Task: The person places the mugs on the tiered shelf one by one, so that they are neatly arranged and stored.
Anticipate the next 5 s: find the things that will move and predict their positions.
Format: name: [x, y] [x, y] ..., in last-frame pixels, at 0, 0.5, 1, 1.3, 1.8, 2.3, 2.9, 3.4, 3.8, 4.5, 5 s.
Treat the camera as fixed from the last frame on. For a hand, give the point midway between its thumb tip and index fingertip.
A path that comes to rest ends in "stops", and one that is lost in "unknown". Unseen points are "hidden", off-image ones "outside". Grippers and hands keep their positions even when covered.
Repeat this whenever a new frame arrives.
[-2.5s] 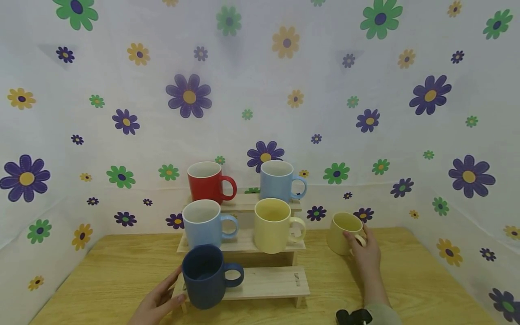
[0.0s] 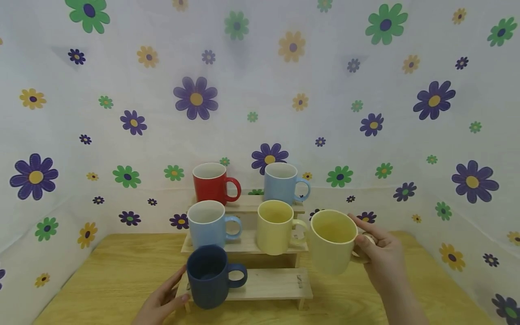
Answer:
pale yellow mug: [332, 241] [312, 253] [286, 267] [277, 275] stops
right hand: [351, 222] [332, 231] [307, 246] [296, 253] [293, 253] [291, 257] [292, 257] [298, 258] [336, 247] stops

